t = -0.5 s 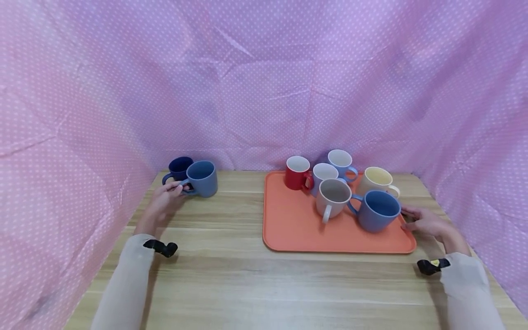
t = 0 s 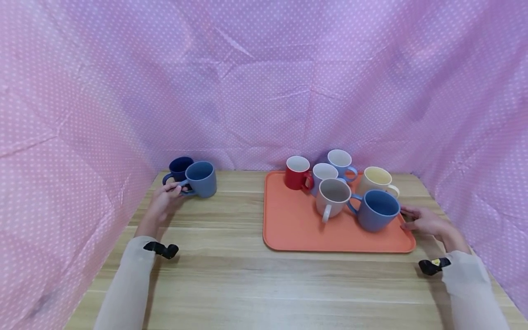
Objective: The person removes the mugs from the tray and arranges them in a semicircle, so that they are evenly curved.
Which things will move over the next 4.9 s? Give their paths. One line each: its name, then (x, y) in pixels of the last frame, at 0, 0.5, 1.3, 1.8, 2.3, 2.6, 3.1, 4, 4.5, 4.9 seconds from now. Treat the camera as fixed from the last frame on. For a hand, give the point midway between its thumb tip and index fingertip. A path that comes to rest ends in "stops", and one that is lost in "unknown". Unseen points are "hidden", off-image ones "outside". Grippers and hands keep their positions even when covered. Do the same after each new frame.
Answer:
left hand: (178, 186) (179, 186) (193, 174) (275, 197) (307, 210) (321, 214) (328, 217) (328, 217) (327, 214) (318, 209)

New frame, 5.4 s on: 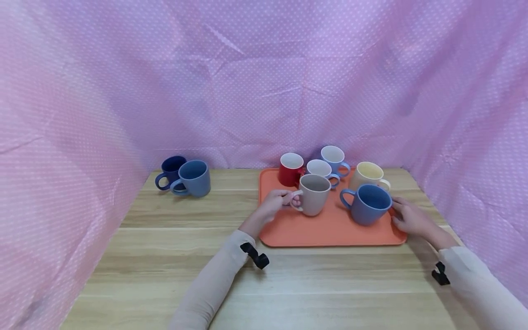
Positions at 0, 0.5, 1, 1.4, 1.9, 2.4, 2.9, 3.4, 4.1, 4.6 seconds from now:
beige mug: (314, 195) (297, 199) (263, 187) (237, 188) (215, 190) stops
left hand: (296, 198) (277, 203) (241, 197) (212, 197) (192, 201) (191, 202) (193, 200) (193, 199) (194, 197) (189, 189)

